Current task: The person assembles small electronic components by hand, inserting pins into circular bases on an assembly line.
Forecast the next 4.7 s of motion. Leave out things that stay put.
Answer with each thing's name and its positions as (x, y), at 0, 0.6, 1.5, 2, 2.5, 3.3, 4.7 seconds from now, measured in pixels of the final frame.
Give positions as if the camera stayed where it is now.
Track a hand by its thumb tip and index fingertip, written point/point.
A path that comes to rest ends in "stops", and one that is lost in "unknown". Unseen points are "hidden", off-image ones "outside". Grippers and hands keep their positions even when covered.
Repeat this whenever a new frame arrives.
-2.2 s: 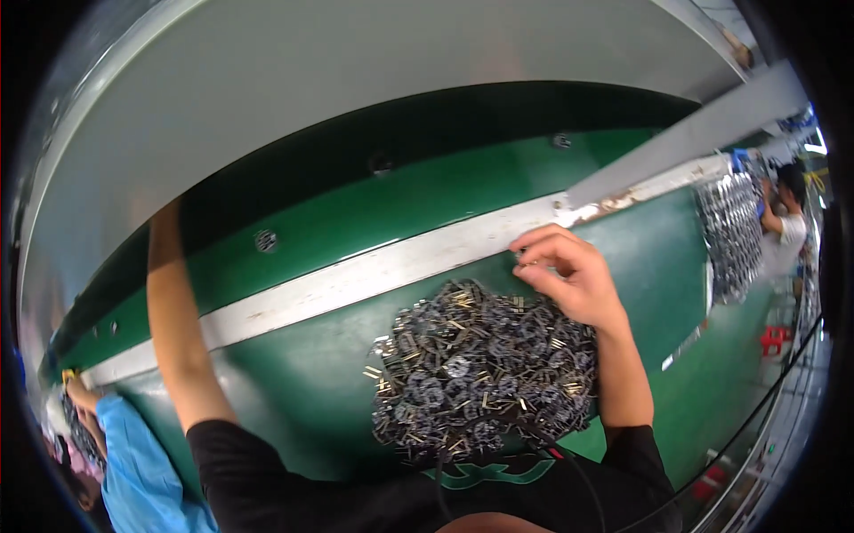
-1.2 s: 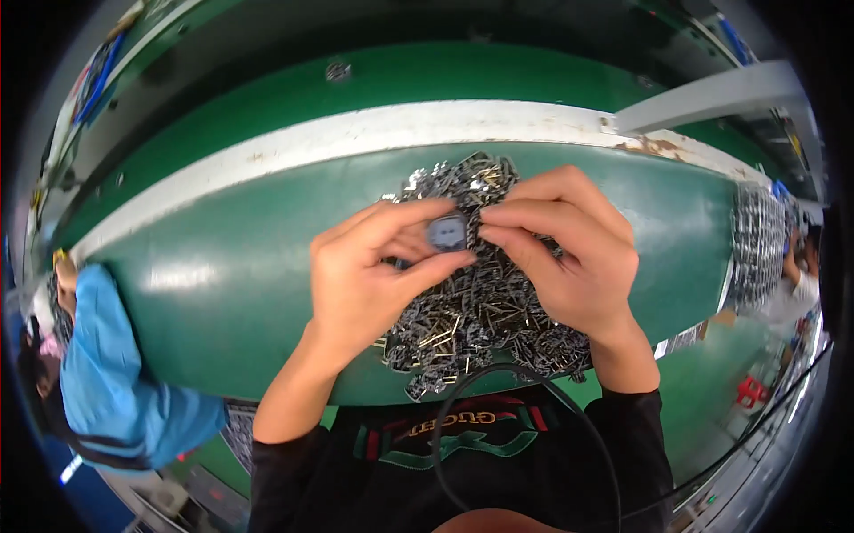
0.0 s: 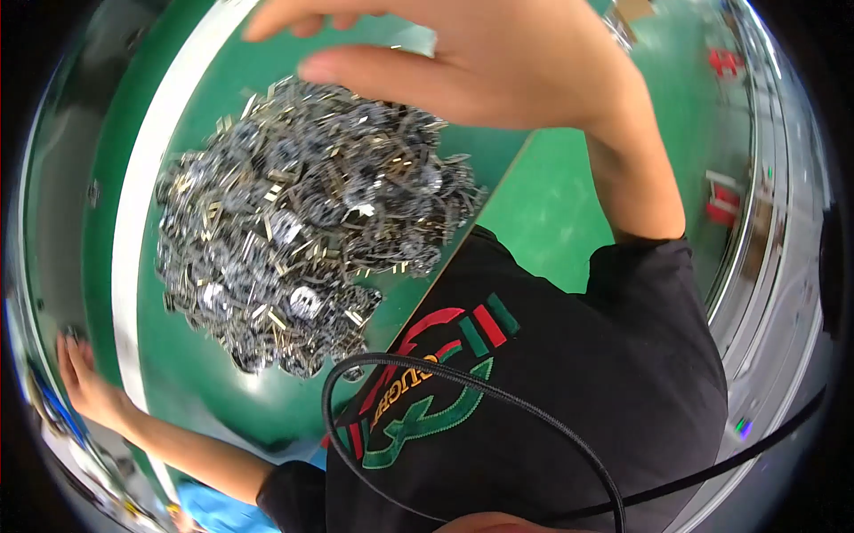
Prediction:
round gray plastic base: (73, 336) (59, 206) stops
two-pin plug insert: (73, 333) (59, 203) stops
round gray plastic base: hidden hidden (136, 366) (153, 250) (167, 260) (181, 283) (91, 193)
two-pin plug insert: hidden hidden (330, 39) (268, 57) (195, 230) (180, 277) (88, 192)
left hand: (69, 348)/(62, 339) (93, 350)/(90, 350) (140, 369)/(121, 367) (153, 281)/(124, 246) (159, 302)/(135, 256) (205, 293)/(155, 271) (136, 306)/(100, 287)
right hand: (323, 81)/(319, 36) (411, 54)/(387, 37) (368, 33)/(339, 29) (276, 50)/(249, 60) (182, 233)/(161, 233) (167, 271)/(143, 279) (185, 149)/(173, 138)

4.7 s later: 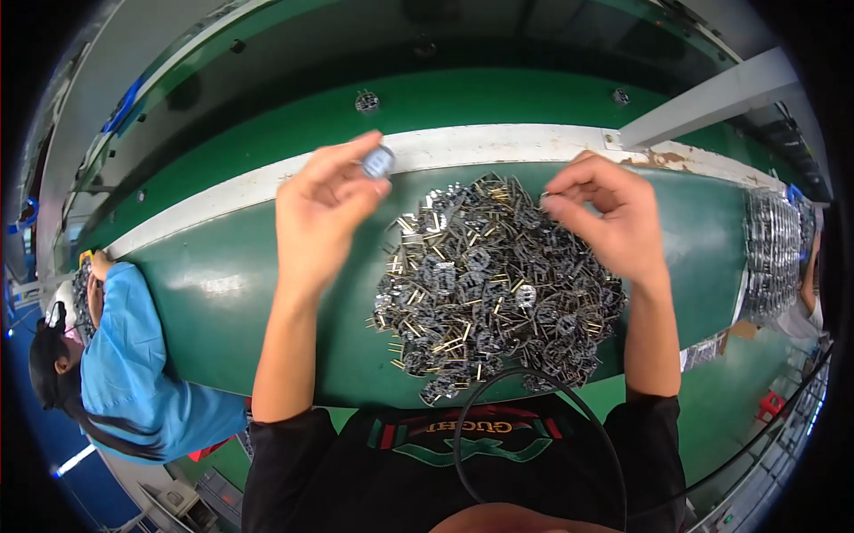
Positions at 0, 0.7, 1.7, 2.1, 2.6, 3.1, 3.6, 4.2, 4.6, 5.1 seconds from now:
round gray plastic base: (378, 163) (479, 249) (297, 91) (322, 95) (368, 95) (392, 88) stops
two-pin plug insert: (547, 201) (486, 246) (355, 119) (324, 93) (369, 93) (391, 84) stops
round gray plastic base: hidden hidden hidden hidden hidden hidden (191, 166) (429, 180) (473, 225) (470, 227)
two-pin plug insert: hidden hidden hidden hidden hidden (571, 203) (572, 214) (566, 197) (485, 221) (476, 225)
left hand: (381, 188)/(376, 138) (473, 275)/(487, 220) (275, 85)/(277, 78) (302, 90)/(305, 79) (349, 94)/(348, 82) (221, 135)/(213, 113) (196, 166)/(188, 153) (422, 205)/(417, 152) (457, 244)/(462, 193) (465, 247)/(469, 197)
right hand: (552, 204)/(553, 189) (492, 244)/(498, 234) (604, 249)/(634, 223) (582, 179)/(590, 161) (574, 179)/(567, 159) (586, 210)/(570, 196) (589, 224)/(585, 209) (568, 200)/(563, 183) (483, 217)/(485, 197) (477, 220)/(479, 206)

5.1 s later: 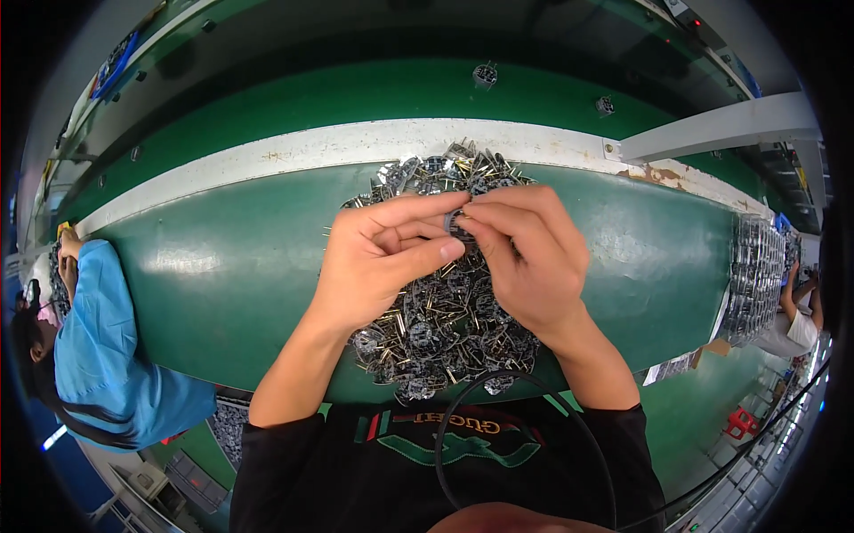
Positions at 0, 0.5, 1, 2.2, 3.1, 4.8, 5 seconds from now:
round gray plastic base: (455, 223) (267, 94) (524, 84) stops
two-pin plug insert: (462, 221) (250, 97) (574, 83) stops
round gray plastic base: hidden hidden hidden (465, 238) (476, 257) (381, 77) (381, 77)
two-pin plug insert: hidden hidden (542, 173) (507, 246) (485, 262) (458, 70) (458, 70)
round gray plastic base: hidden hidden (151, 139) (151, 139) (151, 139) (243, 103) (325, 119)
left hand: (454, 247)/(463, 195) (281, 92)/(279, 84) (221, 33)/(221, 22) (427, 225)/(456, 197) (447, 247)/(472, 218) (253, 109)/(247, 97) (320, 135)/(319, 92)
right hand: (470, 220)/(475, 207) (551, 187)/(537, 170) (552, 177)/(546, 170) (495, 239)/(499, 213) (488, 256)/(509, 241) (553, 206)/(545, 199) (518, 221)/(521, 203)

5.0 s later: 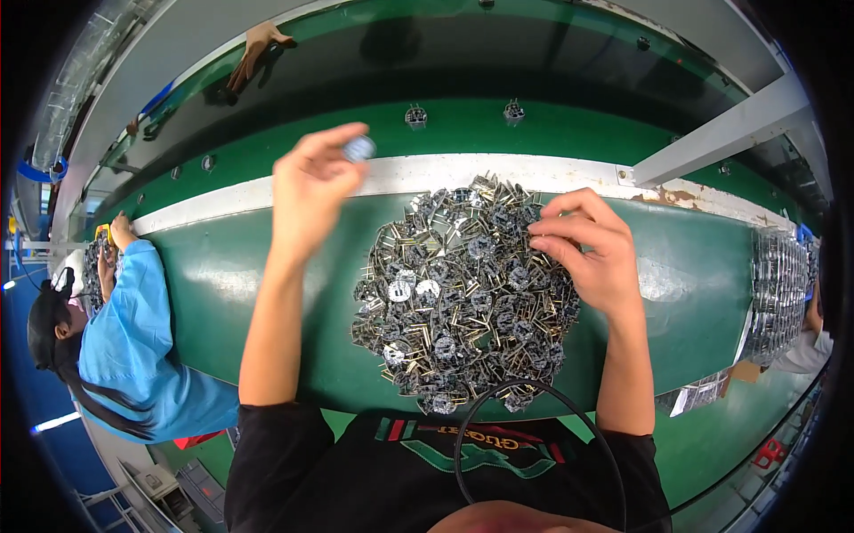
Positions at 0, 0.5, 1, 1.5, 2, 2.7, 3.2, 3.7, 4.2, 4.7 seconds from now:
round gray plastic base: (358, 149) (496, 250) (472, 262) (335, 134) (387, 126) stops
two-pin plug insert: (532, 221) (500, 249) (477, 261) (329, 132) (386, 122) stops
round gray plastic base: hidden hidden hidden (267, 113) (299, 108) (475, 236) (492, 253) (463, 242) (414, 118) (414, 118)
two-pin plug insert: hidden hidden hidden hidden (585, 226) (524, 232) (507, 254) (467, 243) (414, 114) (414, 114)
round gray plastic base: hidden hidden (223, 150) (223, 150) (223, 150) (223, 150) (223, 150) (223, 150) (262, 129) (303, 110)
left hand: (355, 169)/(353, 132) (483, 272)/(497, 223) (473, 281)/(498, 242) (373, 129)/(371, 117) (305, 114)/(296, 101) (464, 259)/(482, 215) (482, 275)/(497, 226) (456, 240)/(465, 215) (374, 105)/(369, 96) (297, 103)/(309, 108)
right hand: (529, 243)/(530, 225) (509, 247)/(514, 235) (497, 270)/(489, 253) (574, 217)/(564, 203) (594, 223)/(572, 197) (512, 236)/(510, 216) (506, 245)/(508, 229) (510, 245)/(492, 224) (571, 234)/(565, 222) (579, 234)/(573, 219)

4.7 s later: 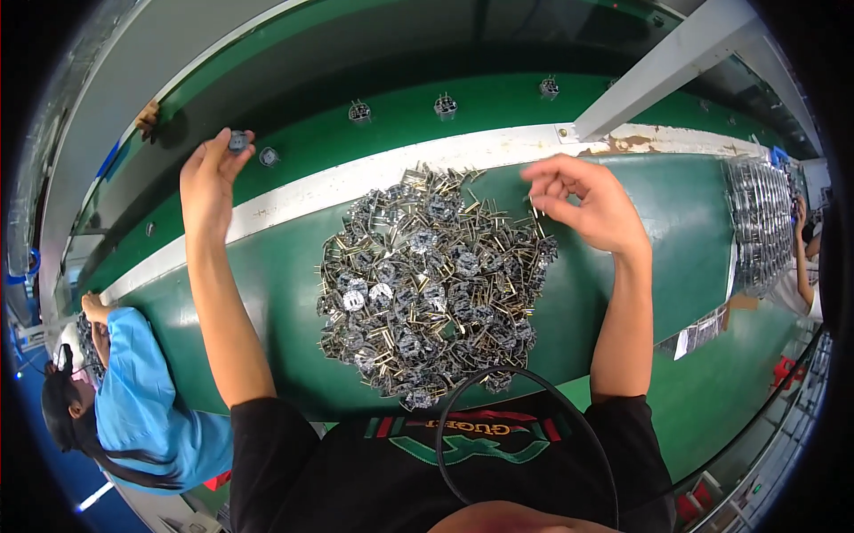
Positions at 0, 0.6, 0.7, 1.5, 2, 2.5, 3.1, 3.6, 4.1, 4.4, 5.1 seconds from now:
round gray plastic base: (237, 140) (412, 235) (413, 238) (411, 255) (359, 182) (361, 118) stops
two-pin plug insert: (536, 207) (458, 251) (458, 249) (419, 253) (360, 178) (361, 114) stops
round gray plastic base: (268, 156) (268, 156) (268, 156) (268, 156) (268, 156) (268, 156) (414, 203) (420, 246) (295, 138) (317, 132) (317, 132)
two-pin plug insert: hidden hidden hidden hidden hidden (494, 182) (446, 209) (431, 240) (297, 138) (317, 129) (317, 129)
round gray plastic base: (150, 219) (150, 219) (150, 219) (150, 219) (150, 219) (150, 219) (150, 219) (150, 219) (150, 219) (150, 219) (427, 198)
two-pin plug insert: hidden hidden hidden hidden hidden hidden hidden hidden hidden (552, 205) (469, 206)
left hand: (232, 133)/(246, 133) (401, 242)/(415, 199) (416, 252)/(418, 203) (438, 270)/(426, 222) (351, 183)/(352, 164) (348, 120)/(349, 93) (424, 222)/(417, 174) (445, 256)/(437, 204) (292, 134)/(295, 118) (300, 127)/(293, 110) (428, 221)/(432, 168)
right hand: (538, 207)/(528, 193) (483, 235)/(464, 222) (478, 242)/(463, 229) (446, 244)/(436, 227) (489, 211)/(467, 172) (487, 180)/(487, 171) (460, 217)/(465, 200) (446, 235)/(446, 223) (541, 200)/(541, 185) (562, 204)/(545, 190) (478, 214)/(478, 200)

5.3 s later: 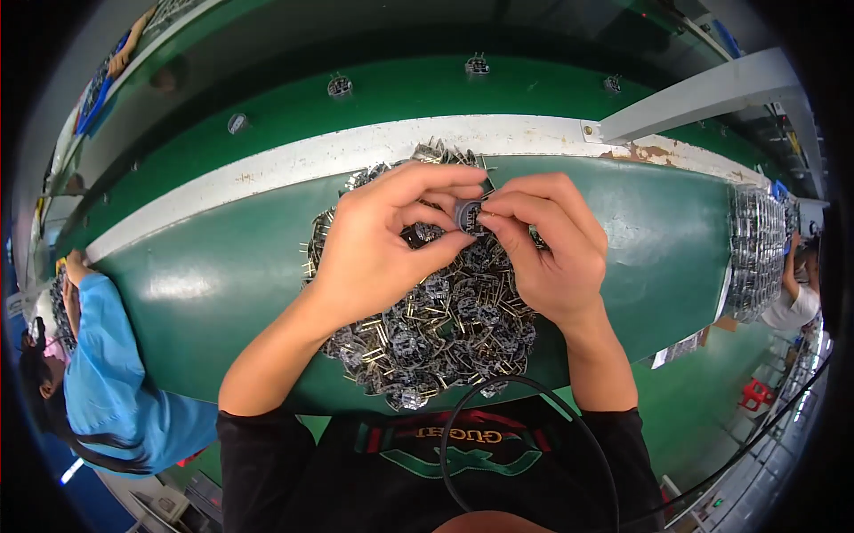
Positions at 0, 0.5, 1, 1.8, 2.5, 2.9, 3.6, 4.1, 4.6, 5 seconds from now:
round gray plastic base: (467, 216) (471, 222) (364, 117) (462, 95) stops
two-pin plug insert: (476, 216) (481, 218) (365, 115) (461, 91) stops
round gray plastic base: (237, 124) (237, 124) (237, 124) (313, 102) (443, 210) (450, 214) (458, 232) (297, 83) (341, 91) (341, 91)
two-pin plug insert: hidden hidden hidden (497, 177) (497, 192) (496, 209) (469, 231) (300, 81) (341, 87) (341, 87)
round gray plastic base: hidden hidden hidden (157, 153) (157, 153) (157, 153) (157, 153) (157, 153) (157, 153) (250, 85)
two-pin plug insert: hidden hidden hidden hidden hidden hidden hidden hidden (534, 202) (499, 219)
left hand: (462, 241)/(473, 170) (464, 247)/(474, 185) (356, 121)/(359, 104) (316, 111)/(308, 85) (443, 232)/(458, 184) (453, 238)/(466, 186) (457, 260)/(476, 201) (279, 86)/(282, 75) (235, 106)/(221, 84) (266, 100)/(261, 81)
right hand: (487, 214)/(492, 204) (483, 215)/(491, 205) (547, 190)/(545, 176) (506, 185)/(499, 165) (488, 217)/(491, 191) (495, 213)/(494, 189) (473, 229)/(468, 214) (506, 202)/(514, 196) (549, 208)/(552, 203) (513, 204)/(500, 195)

